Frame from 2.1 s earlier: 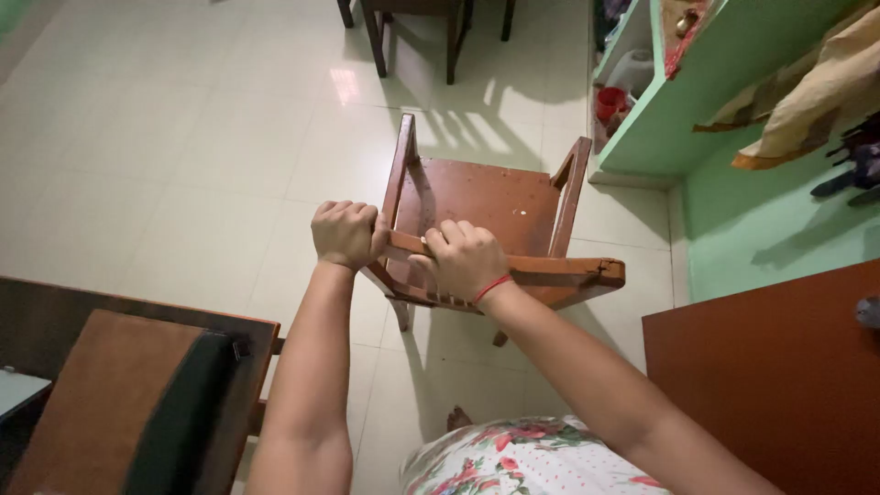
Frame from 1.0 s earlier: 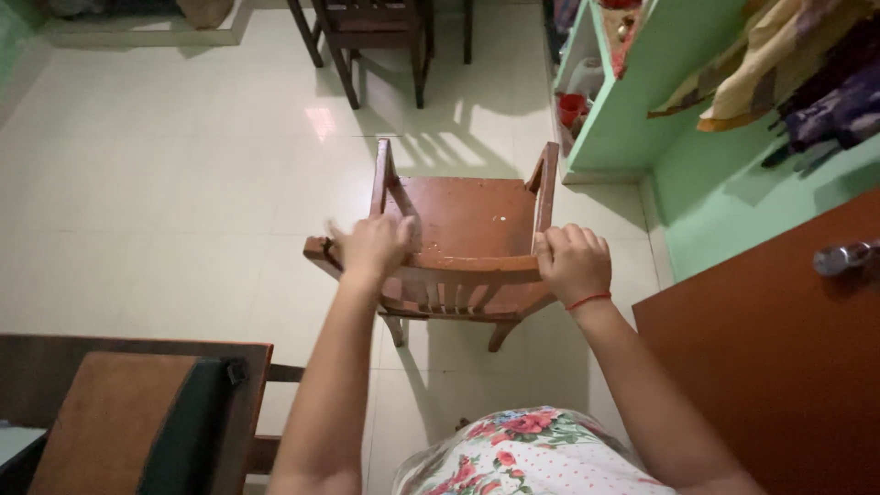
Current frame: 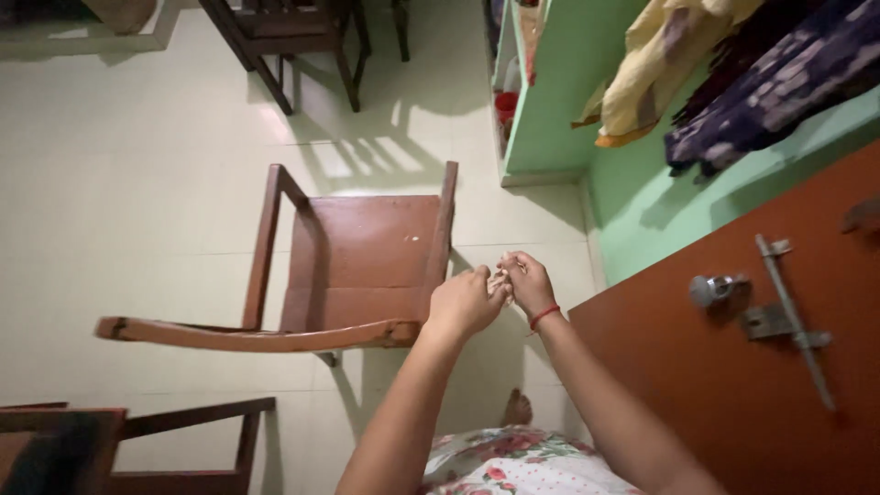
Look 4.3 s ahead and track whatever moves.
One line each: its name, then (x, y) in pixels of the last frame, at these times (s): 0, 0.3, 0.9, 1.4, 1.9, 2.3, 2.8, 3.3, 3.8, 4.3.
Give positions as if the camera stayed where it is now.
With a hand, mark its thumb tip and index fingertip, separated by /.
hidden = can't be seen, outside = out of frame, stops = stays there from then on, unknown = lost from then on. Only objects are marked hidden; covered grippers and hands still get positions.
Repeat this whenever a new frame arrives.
brown wooden armchair: (360, 268) (360, 268) (360, 268) (360, 268) (397, 248) (383, 252) (380, 265) (382, 268) (372, 262) (369, 248)
small beige cloth rag: (499, 283) (542, 259) (521, 196) (498, 178) (491, 170) (488, 174) (467, 185) (468, 191) (451, 178) (430, 163)
left hand: (507, 288)/(483, 285) (535, 262)/(514, 252) (511, 192)/(490, 194) (477, 197)/(460, 200) (469, 193)/(447, 196) (483, 182)/(457, 180) (489, 209)/(465, 201) (488, 221)/(469, 219) (471, 203)/(453, 204) (452, 181)/(433, 182)
right hand: (506, 254)/(499, 266) (542, 226)/(535, 240) (518, 165)/(523, 155) (498, 155)/(502, 148) (492, 150)/(483, 138) (496, 157)/(493, 149) (474, 157)/(468, 172) (468, 172)/(470, 184) (447, 159)/(449, 169) (425, 141)/(429, 151)

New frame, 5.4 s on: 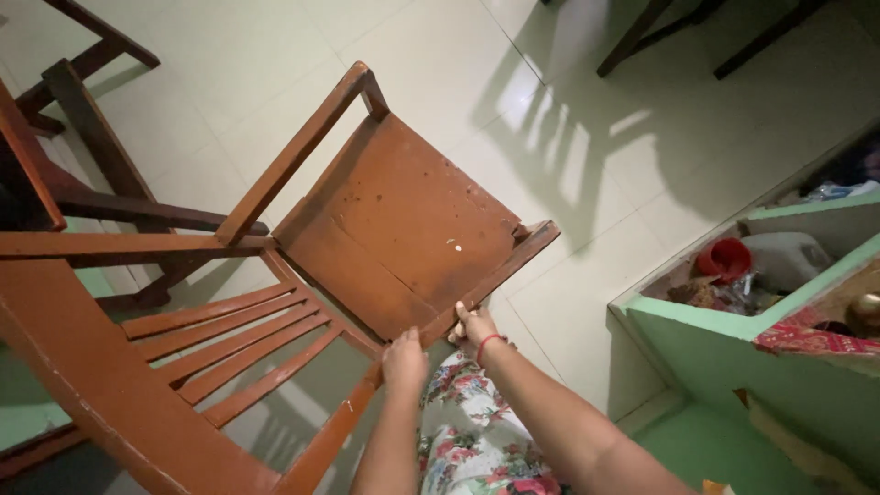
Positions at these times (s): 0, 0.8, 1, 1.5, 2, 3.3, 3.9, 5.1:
brown wooden armchair: (388, 231) (376, 225) (376, 207) (378, 167) (377, 161) (306, 224) (243, 155) (198, 123)
small beige cloth rag: (458, 331) (447, 304) (449, 275) hidden hidden (387, 257) (298, 231) (290, 181)
left hand: (424, 354)/(412, 328) (413, 337)/(402, 328) (422, 316)/(410, 306) (438, 262)/(424, 254) (445, 246)/(428, 238) (363, 298)/(356, 285) (274, 276)/(239, 244) (265, 213)/(230, 190)
right hand: (459, 300)/(461, 307) (454, 276)/(457, 278) (458, 252)/(462, 256) (466, 198)/(471, 201) (467, 179)/(474, 184) (383, 267)/(376, 242) (344, 239)/(325, 221) (330, 179)/(313, 191)

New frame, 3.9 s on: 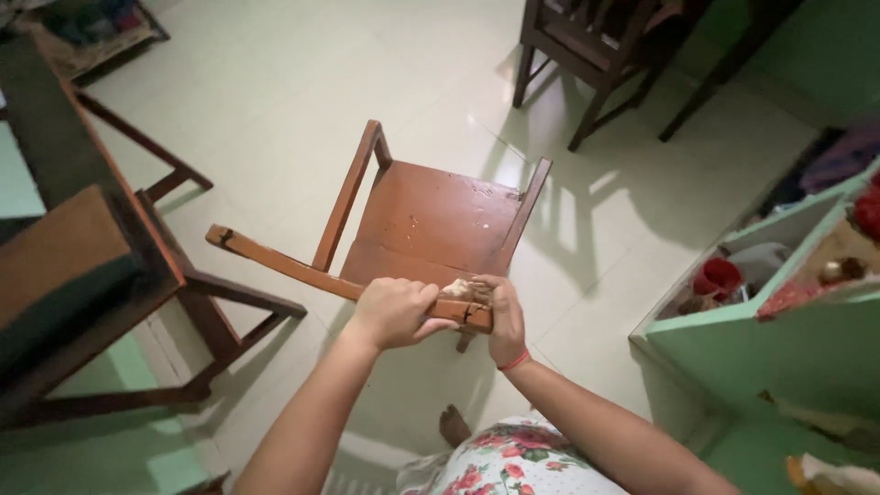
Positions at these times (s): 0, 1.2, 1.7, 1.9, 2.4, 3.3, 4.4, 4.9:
brown wooden armchair: (426, 237) (390, 220) (389, 214) (386, 207) (385, 198) (414, 194) (427, 194) (434, 194)
small beige cloth rag: (462, 290) (446, 255) (448, 242) (450, 234) hidden hidden hidden hidden
left hand: (453, 325)/(420, 305) (438, 279)/(406, 266) (441, 265)/(410, 254) (442, 255)/(408, 245) (453, 237)/(419, 229) (478, 229)/(441, 222) (498, 216)/(461, 214) (507, 213)/(469, 213)
right hand: (504, 289)/(478, 281) (482, 248)/(462, 261) (484, 236)/(464, 247) (484, 226)/(465, 237) (491, 207)/(474, 218) (510, 193)/(492, 207) (524, 180)/(507, 195) (531, 174)/(515, 189)

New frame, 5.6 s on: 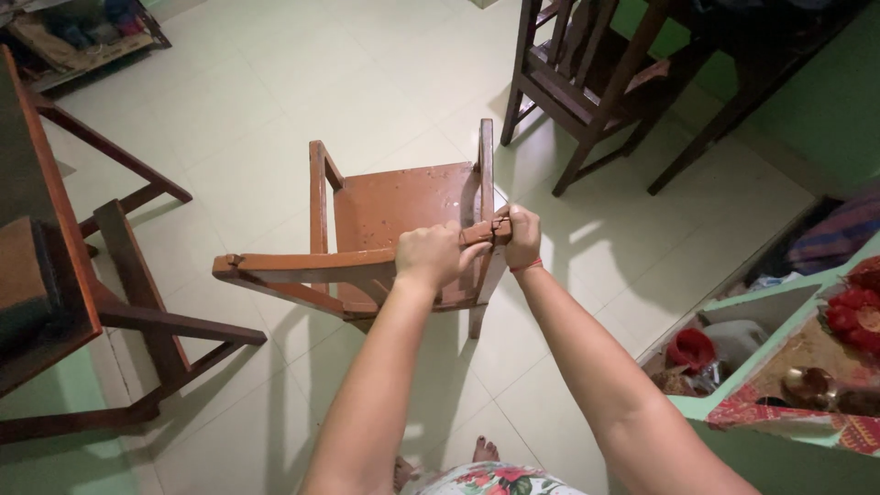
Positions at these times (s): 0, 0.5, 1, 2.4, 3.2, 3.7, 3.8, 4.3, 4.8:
brown wooden armchair: (406, 226) (398, 223) (392, 223) (333, 229) (327, 225) (324, 222) (323, 220) (337, 222) (359, 213)
left hand: (488, 247)/(451, 242) (491, 242)/(454, 238) (490, 237)/(454, 233) (357, 276)/(319, 260) (360, 271)/(327, 256) (362, 267)/(330, 252) (364, 266)/(330, 251) (367, 270)/(335, 254) (401, 262)/(364, 221)
right hand: (515, 208)/(497, 221) (519, 202)/(501, 216) (521, 197)/(501, 211) (390, 234)/(402, 239) (392, 228)/(403, 229) (397, 222)/(406, 221) (397, 221)/(407, 220) (396, 216)/(405, 218) (510, 186)/(511, 180)

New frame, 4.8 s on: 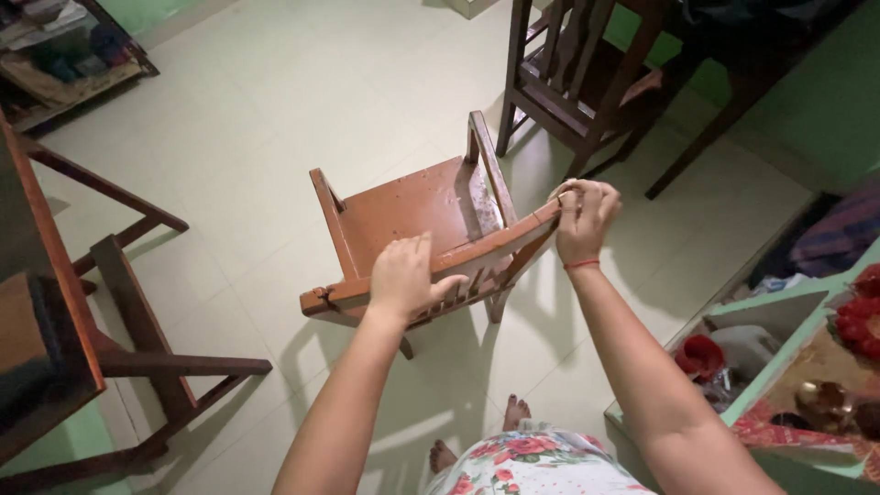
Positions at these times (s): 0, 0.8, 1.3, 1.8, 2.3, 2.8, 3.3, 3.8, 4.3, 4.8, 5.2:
brown wooden armchair: (417, 227) (451, 218) (461, 228) (459, 235) (455, 234) (447, 244) (452, 248) (459, 253) (474, 252) stops
small beige cloth rag: (565, 197) (558, 186) (566, 183) (565, 179) (564, 175) (570, 194) (573, 197) (561, 201) (561, 190) (556, 183) (554, 175)
left hand: (467, 276)/(424, 235) (480, 271)/(438, 264) (492, 269)/(451, 261) (501, 267)/(456, 263) (501, 266)/(459, 262) (515, 282)/(475, 279) (486, 301)/(445, 297) (451, 325)/(401, 338) (465, 324)/(412, 333) (475, 318)/(424, 331) (483, 311)/(431, 329)
right hand: (569, 192)/(570, 186) (577, 167)/(572, 186) (583, 162)/(578, 181) (581, 158)/(575, 176) (583, 153)/(573, 170) (591, 172)/(588, 189) (603, 173)/(587, 183) (588, 180)/(575, 192) (585, 169)/(572, 183) (578, 162)/(568, 176) (575, 151)/(563, 167)

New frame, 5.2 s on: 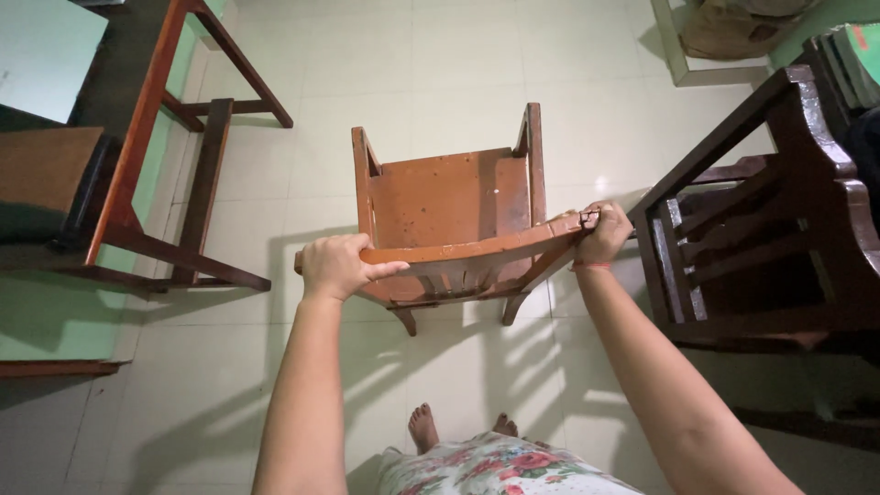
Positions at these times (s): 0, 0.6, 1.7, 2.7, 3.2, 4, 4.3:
brown wooden armchair: (448, 220) (450, 221) (424, 223) (473, 216) (482, 208) (478, 200) (476, 200)
left hand: (406, 271)/(361, 255) (412, 273)/(365, 258) (409, 284)/(363, 270) (449, 289)/(395, 283) (465, 282)/(408, 283) (471, 269)/(414, 271) (474, 267)/(417, 272)
right hand: (609, 206)/(590, 214) (612, 200)/(594, 206) (599, 216)/(599, 200) (561, 201)/(570, 203) (568, 189)/(577, 187) (570, 166)/(581, 166) (569, 159)/(581, 161)

